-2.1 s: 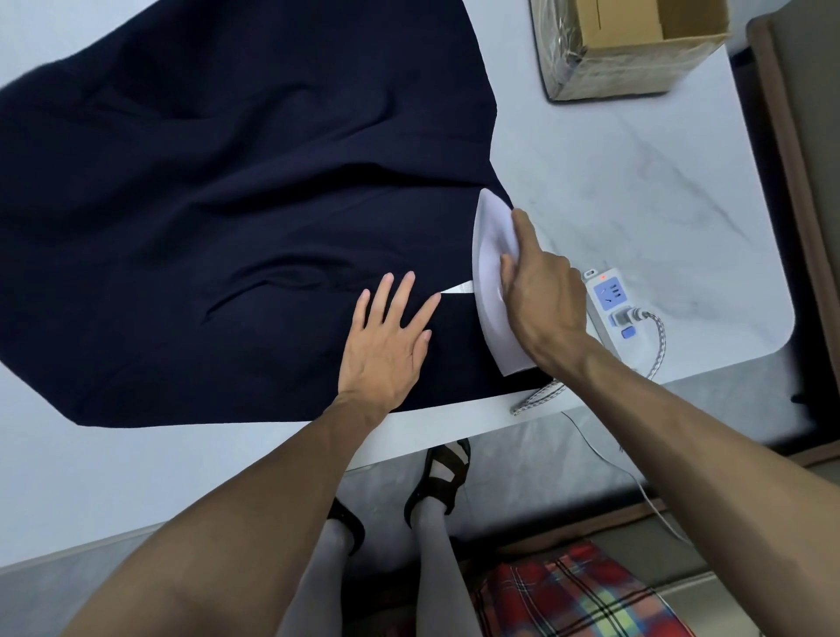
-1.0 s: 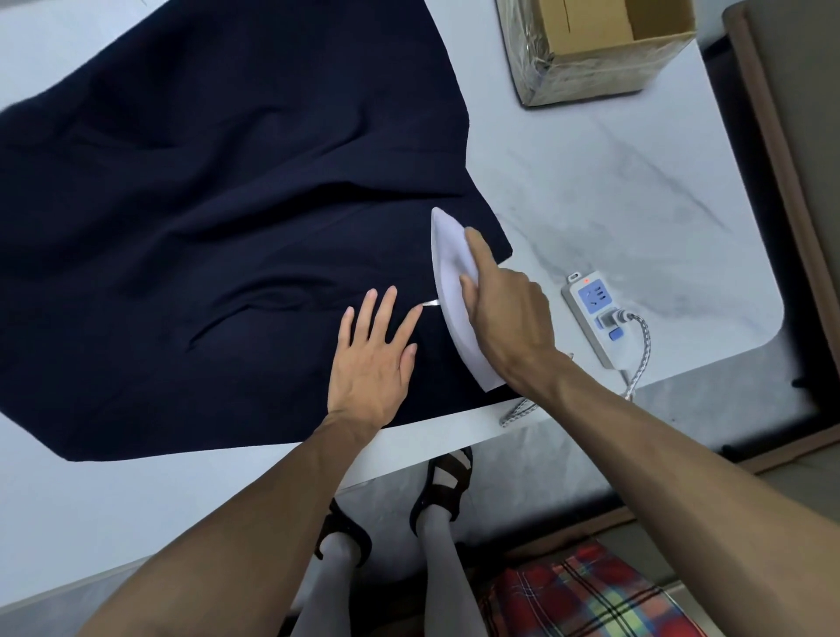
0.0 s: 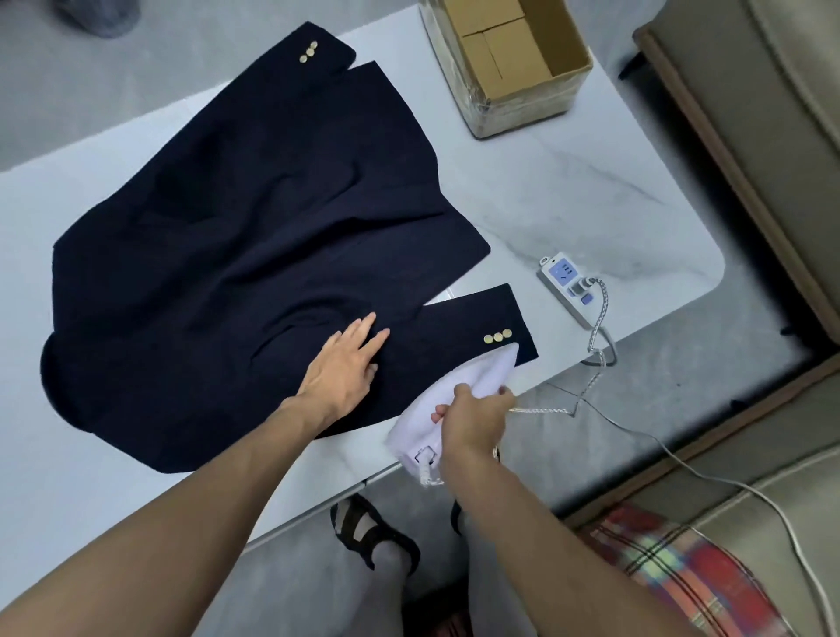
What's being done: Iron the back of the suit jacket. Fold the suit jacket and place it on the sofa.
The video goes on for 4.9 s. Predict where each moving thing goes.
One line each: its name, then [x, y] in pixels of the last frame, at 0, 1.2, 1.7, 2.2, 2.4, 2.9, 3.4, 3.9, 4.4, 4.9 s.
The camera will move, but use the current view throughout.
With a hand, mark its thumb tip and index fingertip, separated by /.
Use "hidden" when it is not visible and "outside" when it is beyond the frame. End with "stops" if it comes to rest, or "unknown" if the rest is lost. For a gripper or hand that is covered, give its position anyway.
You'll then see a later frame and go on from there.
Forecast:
lavender electric iron: [449, 407] [462, 382] [459, 382] [473, 379] [476, 350] [558, 146] [602, 131] [606, 163] [593, 157] [593, 157]
left hand: [370, 359]/[383, 321] [369, 361]/[398, 321] [371, 362]/[400, 322] [362, 354]/[394, 319] [345, 333]/[360, 308] [380, 275]/[377, 255] [465, 273]/[419, 237] [445, 278]/[418, 237] [384, 245]/[377, 235] [69, 362]/[31, 391]
right hand: [466, 395]/[497, 385] [491, 365]/[527, 360] [492, 365]/[528, 363] [502, 358]/[533, 354] [492, 323]/[506, 327] [594, 92]/[588, 108] [629, 120]/[640, 126] [619, 158]/[629, 160] [473, 186]/[456, 177] [191, 324]/[179, 310]

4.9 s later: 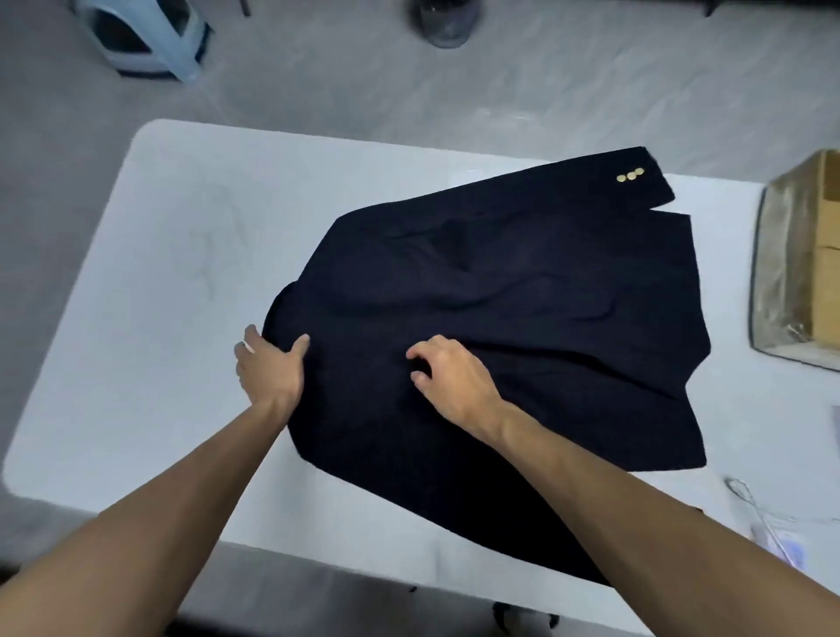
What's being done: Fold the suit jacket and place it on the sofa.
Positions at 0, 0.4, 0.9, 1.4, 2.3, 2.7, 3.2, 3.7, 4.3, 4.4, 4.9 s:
navy suit jacket: [499, 341] [486, 339] [518, 331] [584, 348] hidden hidden [445, 376] [455, 382] [470, 403] [490, 408] [448, 392]
left hand: [303, 332]/[261, 331] [293, 308]/[284, 308] [315, 306]/[362, 257] [443, 26]/[424, 54] unknown
right hand: [411, 371]/[405, 348] [281, 372]/[311, 318] [412, 338]/[388, 297] [716, 194]/[706, 163] unknown

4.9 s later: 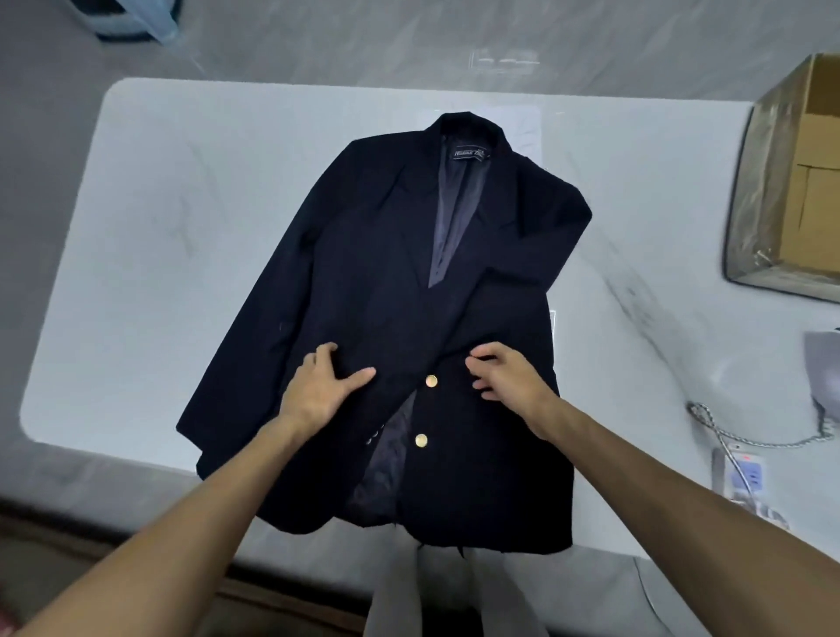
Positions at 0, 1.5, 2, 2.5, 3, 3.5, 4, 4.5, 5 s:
navy suit jacket: [420, 335] [415, 326] [409, 325] [409, 326] [403, 331] [331, 337] [416, 332] [422, 334] [421, 339]
left hand: [378, 372]/[340, 351] [363, 423]/[372, 397] [383, 415]/[367, 407] [368, 402]/[367, 413] [242, 366]/[202, 354] [167, 303]/[156, 316] [325, 308]/[301, 271] [346, 302]/[340, 266] [342, 181]/[333, 182]
right hand: [465, 354]/[465, 353] [543, 318]/[553, 301] [488, 342]/[498, 324] [513, 365]/[521, 380] [372, 360]/[375, 345] [297, 268]/[301, 275] [434, 378]/[454, 380] [485, 359]/[485, 357] [538, 233]/[551, 232]

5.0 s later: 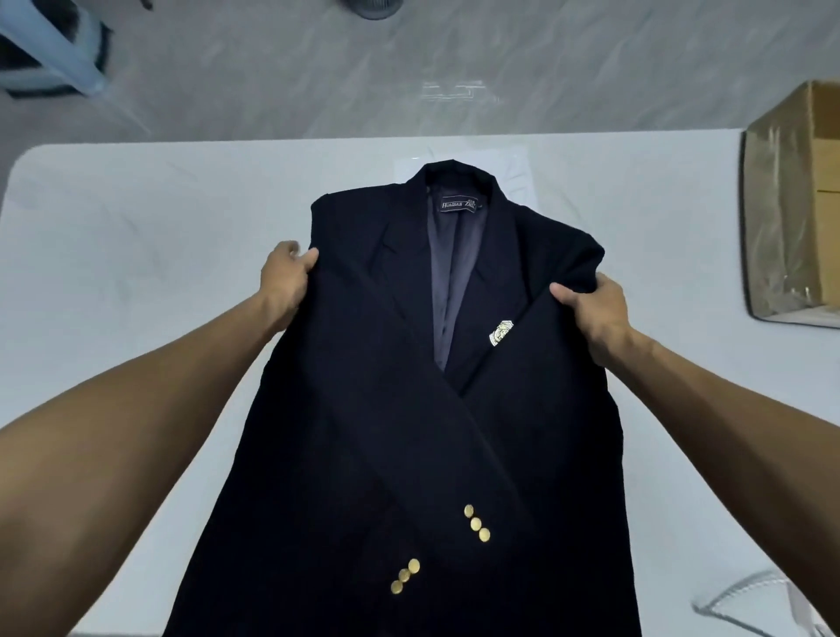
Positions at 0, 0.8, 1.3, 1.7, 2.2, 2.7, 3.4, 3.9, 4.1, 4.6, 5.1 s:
navy suit jacket: [433, 427] [462, 344] [442, 440] [442, 440] [451, 438] [335, 476] [328, 425] [366, 455] [580, 461] hidden hidden
left hand: [317, 251]/[305, 250] [291, 211]/[273, 176] [316, 444]/[297, 440] [290, 448]/[254, 425] [432, 463]/[458, 396] [230, 361]/[291, 357] [254, 412]/[241, 410] [295, 401]/[311, 369] [555, 324]/[571, 286] unknown
right hand: [550, 288]/[562, 284] [644, 223]/[649, 196] [593, 450]/[609, 431] [571, 447]/[618, 422] [575, 442]/[586, 443] [280, 464]/[322, 354] [372, 407]/[402, 376] [478, 395]/[482, 375] outside unknown

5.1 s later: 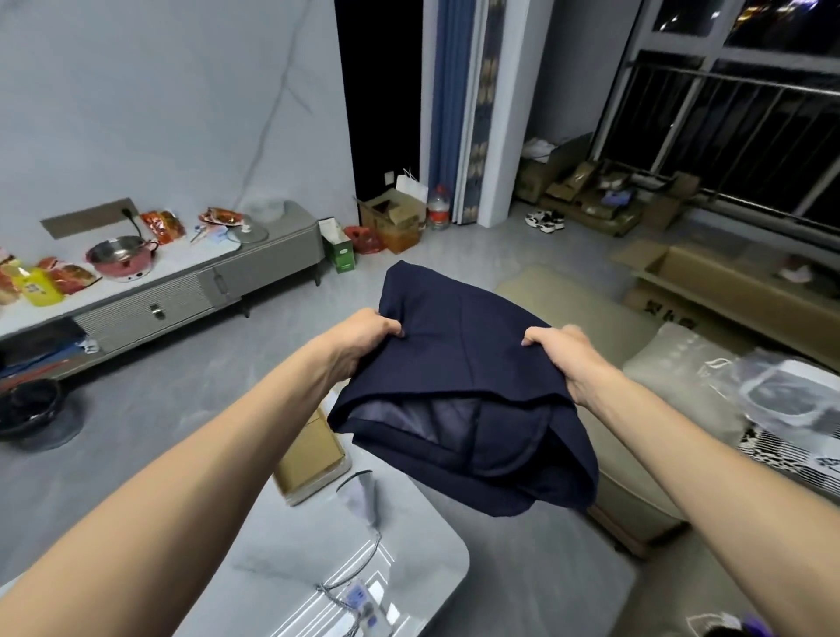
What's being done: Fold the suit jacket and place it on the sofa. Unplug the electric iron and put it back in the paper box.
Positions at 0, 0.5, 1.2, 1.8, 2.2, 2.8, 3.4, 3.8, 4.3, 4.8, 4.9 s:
navy suit jacket: [466, 381] [513, 337] [574, 352] [573, 364] [561, 351] stops
left hand: [402, 337]/[408, 337] [478, 266]/[476, 265] [561, 304]/[560, 302] [560, 352]/[555, 343] [496, 340]/[493, 341] [329, 404]/[333, 405] [306, 518]/[312, 520] [323, 601]/[335, 587] [336, 601]/[350, 588] [352, 605]/[362, 586] [352, 606]/[362, 586]
right hand: [522, 341]/[528, 341] [570, 289]/[573, 293] [619, 325]/[630, 326] [581, 361]/[578, 356] [513, 347]/[504, 346] [381, 424]/[374, 428] [382, 538]/[380, 546] [363, 590]/[375, 598] [361, 607]/[365, 611] stops

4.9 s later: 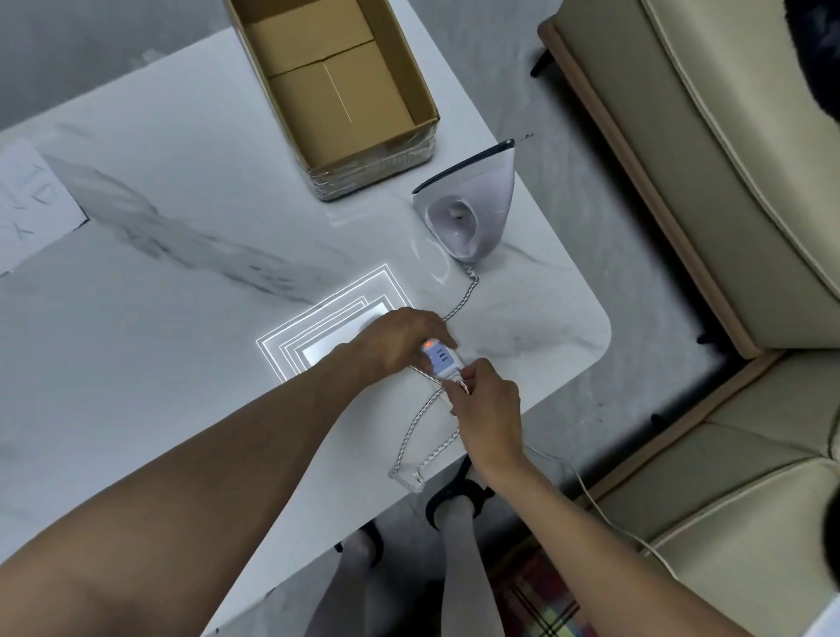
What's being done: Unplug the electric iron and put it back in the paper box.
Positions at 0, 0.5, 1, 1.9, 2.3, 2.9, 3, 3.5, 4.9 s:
right hand: [446, 378]/[460, 382] [446, 374]/[457, 378] [449, 374]/[464, 374] [452, 359]/[454, 387] [449, 360]/[449, 391] [458, 363]/[463, 381] [461, 363]/[466, 380] [448, 364]/[455, 390] [458, 360]/[465, 384]

